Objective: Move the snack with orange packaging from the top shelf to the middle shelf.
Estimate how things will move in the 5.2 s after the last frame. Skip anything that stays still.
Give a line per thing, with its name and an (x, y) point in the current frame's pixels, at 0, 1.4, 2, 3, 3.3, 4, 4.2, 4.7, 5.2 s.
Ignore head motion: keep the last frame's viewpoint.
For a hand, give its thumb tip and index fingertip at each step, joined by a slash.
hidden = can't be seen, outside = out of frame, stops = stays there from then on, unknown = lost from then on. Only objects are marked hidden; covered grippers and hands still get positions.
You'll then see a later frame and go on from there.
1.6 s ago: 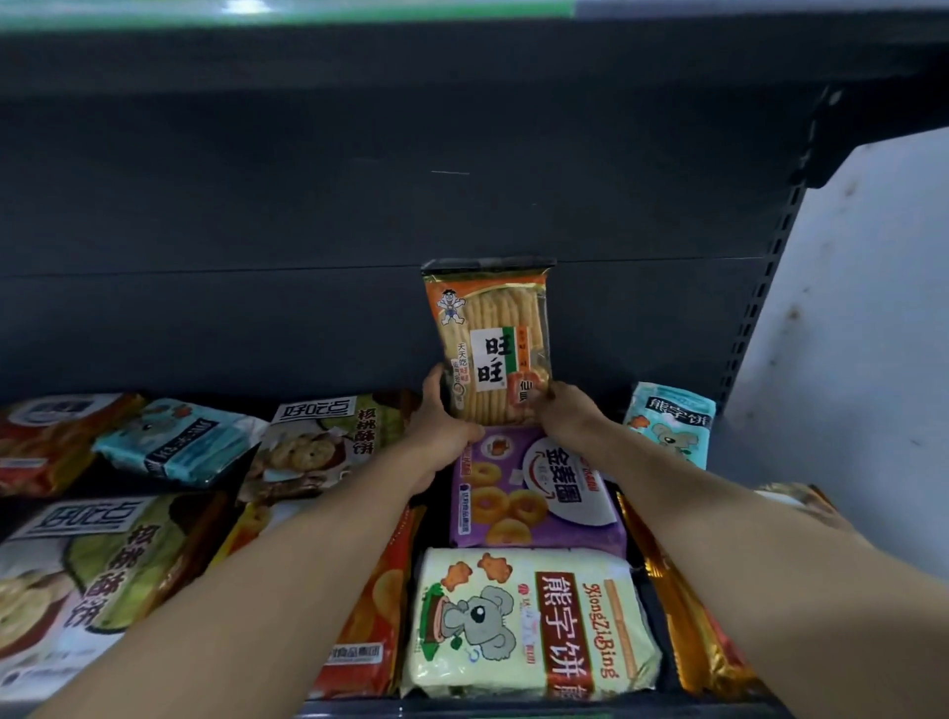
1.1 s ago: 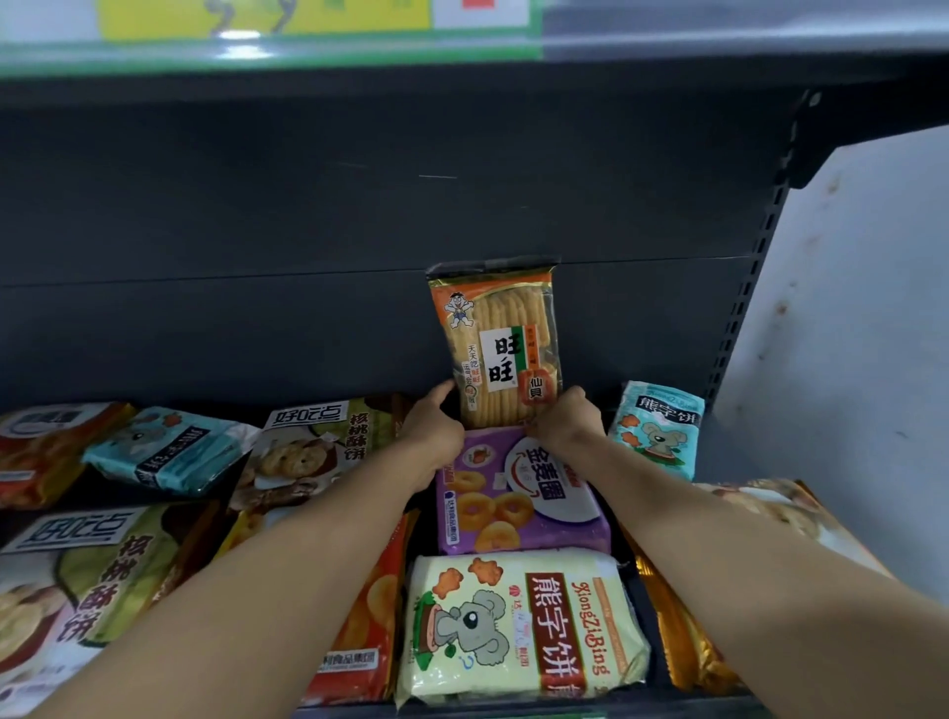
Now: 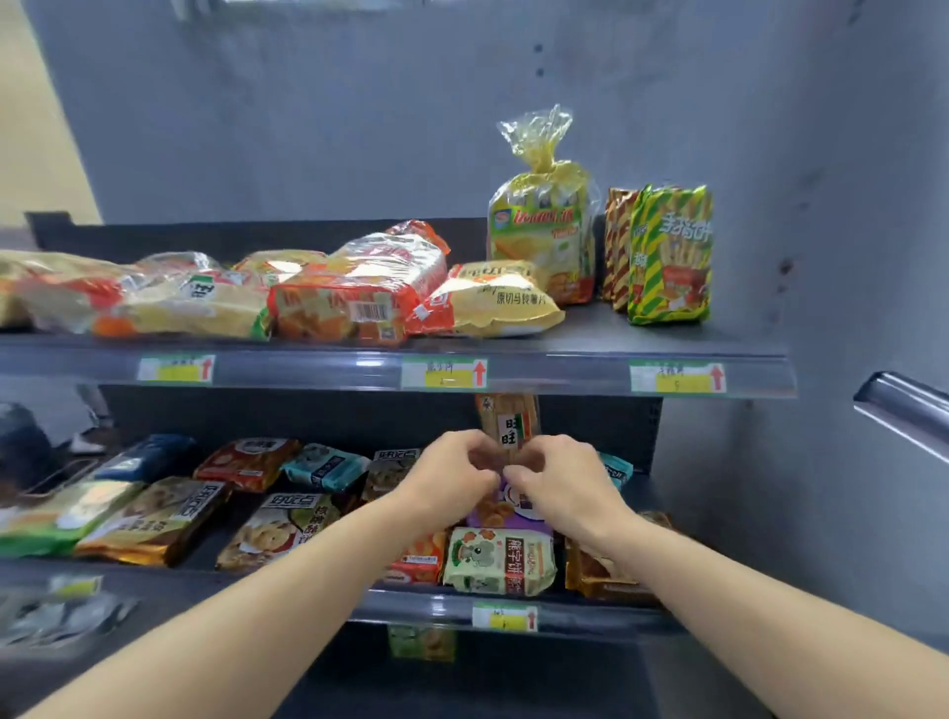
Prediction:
orange Want Want rice cracker pack: (190, 307) (190, 307) (185, 279) (466, 478) (520, 484) (544, 444) (546, 444) (544, 430) (515, 439)
purple ring biscuit pack: (507, 508) (507, 508) (507, 508) hidden hidden (505, 507) (504, 505) (457, 474) (426, 478)
left hand: (495, 472)/(507, 450) (78, 260)/(96, 256) (148, 283)/(133, 272) (465, 489)/(445, 456) (511, 503)/(499, 472) (490, 500)/(481, 501) (482, 492)/(470, 494) (419, 447)/(418, 446) (489, 458)/(482, 446)
right hand: (503, 461)/(509, 461) (182, 239)/(199, 235) (191, 258)/(202, 256) (479, 502)/(477, 471) (537, 511)/(539, 477) (560, 467)/(567, 459) (562, 463)/(566, 457) (561, 450)/(562, 442) (529, 453)/(533, 445)

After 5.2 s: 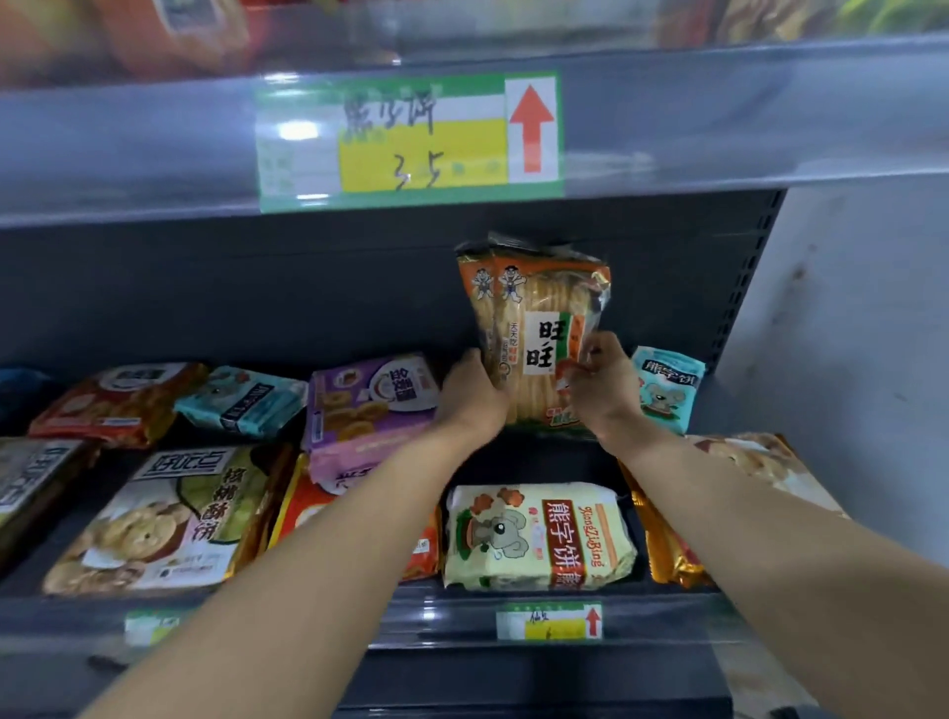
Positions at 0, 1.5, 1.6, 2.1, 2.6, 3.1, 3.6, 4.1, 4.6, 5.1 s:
orange Want Want rice cracker pack: (546, 338) (507, 356) stops
orange Want Want rice cracker pack: hidden hidden hidden hidden outside outside outside outside (144, 32) outside
left hand: (503, 373)/(488, 353) (317, 479)/(369, 380) unknown
right hand: (565, 360)/(571, 346) (388, 453)/(405, 323) unknown

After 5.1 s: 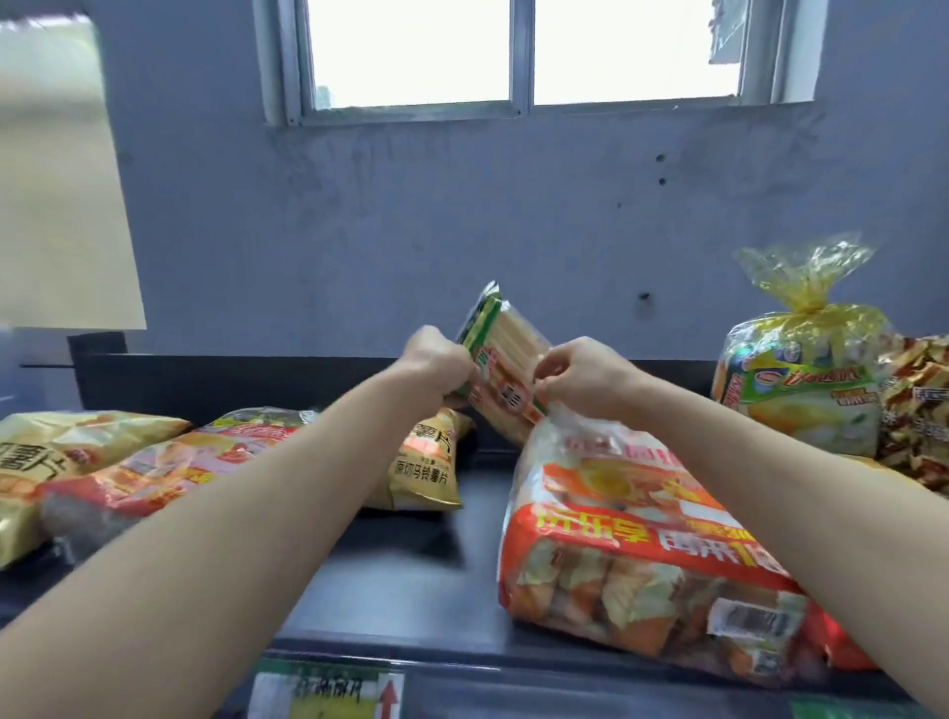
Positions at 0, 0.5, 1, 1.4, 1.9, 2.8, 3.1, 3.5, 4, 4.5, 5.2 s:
orange Want Want rice cracker pack: (509, 366) (322, 297) (364, 399) (708, 617) outside outside outside outside outside outside outside
left hand: (478, 380)/(476, 368) (236, 355)/(247, 339) (249, 439)/(227, 398) outside/(639, 656) unknown
right hand: (543, 386)/(530, 385) (367, 362)/(409, 390) (364, 449)/(370, 426) (813, 677)/(768, 623) unknown

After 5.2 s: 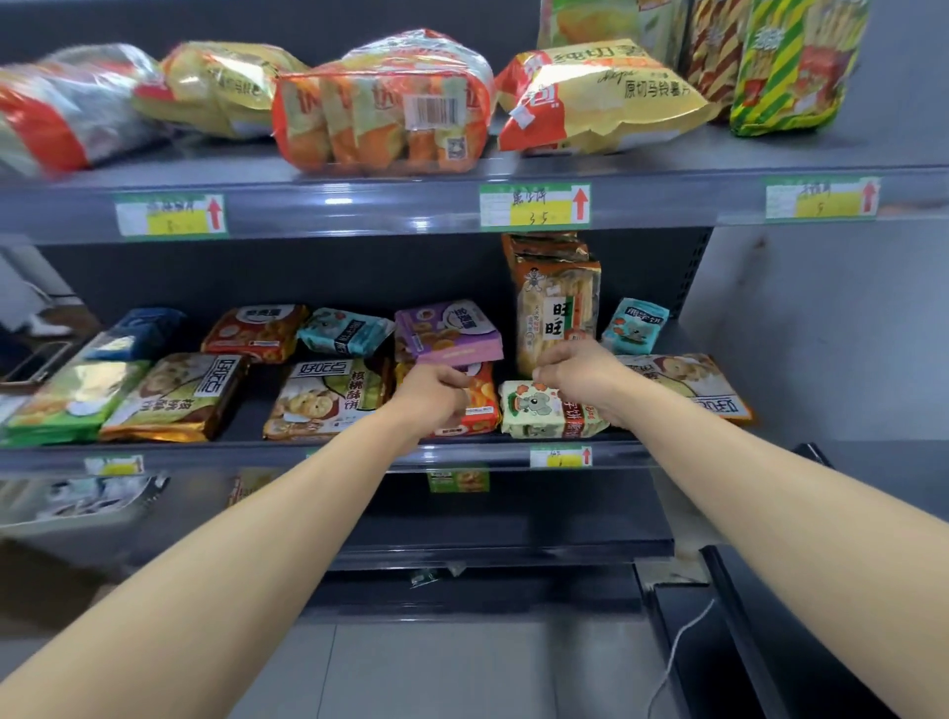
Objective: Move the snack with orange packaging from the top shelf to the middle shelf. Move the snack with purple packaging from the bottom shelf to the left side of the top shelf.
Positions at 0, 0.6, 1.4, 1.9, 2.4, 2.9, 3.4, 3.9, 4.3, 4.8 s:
purple ring biscuit pack: (448, 332) (442, 333) (454, 340) (431, 335) (291, 374) outside outside outside outside outside
left hand: (464, 397)/(467, 385) (391, 337)/(396, 333) (428, 334)/(409, 318) (393, 327)/(375, 324) (209, 367)/(210, 391) outside outside outside outside outside
right hand: (534, 372)/(537, 358) (445, 351)/(447, 352) (443, 349)/(449, 350) (434, 350)/(441, 338) (311, 388)/(313, 372) outside outside outside outside outside

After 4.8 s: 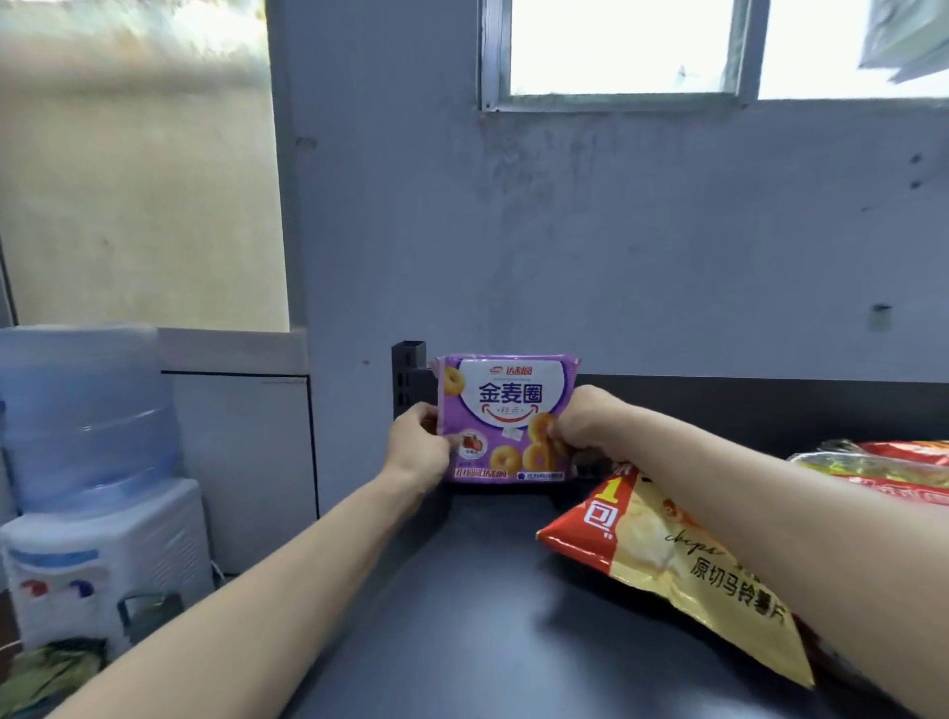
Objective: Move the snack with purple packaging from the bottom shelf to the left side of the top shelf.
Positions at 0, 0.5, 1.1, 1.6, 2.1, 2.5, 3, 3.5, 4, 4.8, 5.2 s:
purple ring biscuit pack: (506, 418) (521, 435) (520, 451) stops
green ring biscuit pack: outside outside outside outside outside outside outside outside outside outside (454, 464)
left hand: (467, 425)/(452, 416) (474, 442)/(466, 433) (495, 440)/(477, 420) (783, 548)/(765, 522) outside outside outside outside outside unknown
right hand: (549, 433)/(551, 423) (567, 442)/(573, 423) (567, 435)/(561, 431) (830, 586)/(761, 559) outside outside outside outside outside unknown

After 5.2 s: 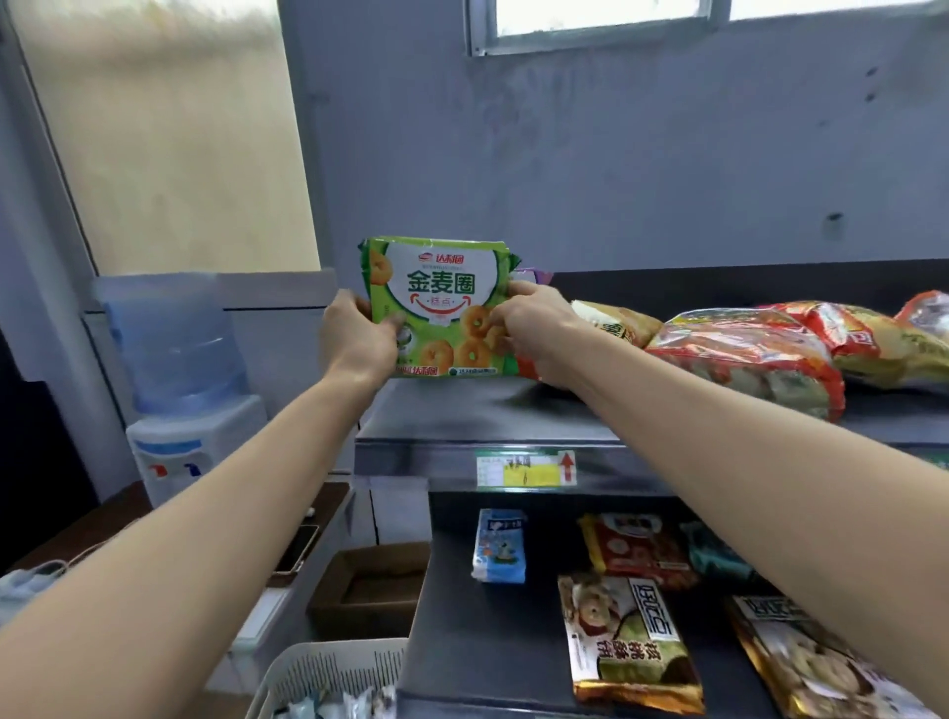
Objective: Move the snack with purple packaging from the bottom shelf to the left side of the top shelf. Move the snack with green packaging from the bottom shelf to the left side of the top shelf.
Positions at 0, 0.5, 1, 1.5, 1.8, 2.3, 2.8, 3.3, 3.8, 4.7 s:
green ring biscuit pack: (439, 307) (479, 331) (494, 327) stops
red-orange ring biscuit pack: (638, 546) (638, 546) (638, 546) (638, 546) (638, 546) (638, 546) (638, 546) (642, 547) (658, 541) (764, 616)
left hand: (397, 311)/(377, 311) (444, 343)/(434, 338) (459, 342)/(449, 335) (559, 349)/(551, 337) (750, 469)/(736, 454) (693, 629)/(678, 616) (635, 559)/(634, 567) (613, 547)/(605, 554) (612, 548)/(605, 541) (673, 657)/(649, 575)
right hand: (497, 323)/(474, 295) (522, 326)/(523, 331) (530, 323)/(524, 319) (587, 362)/(572, 348) (763, 515)/(734, 512) (789, 641)/(766, 616) (691, 570)/(687, 565) (665, 553)/(665, 560) (694, 551)/(698, 553) (816, 638)/(823, 605)

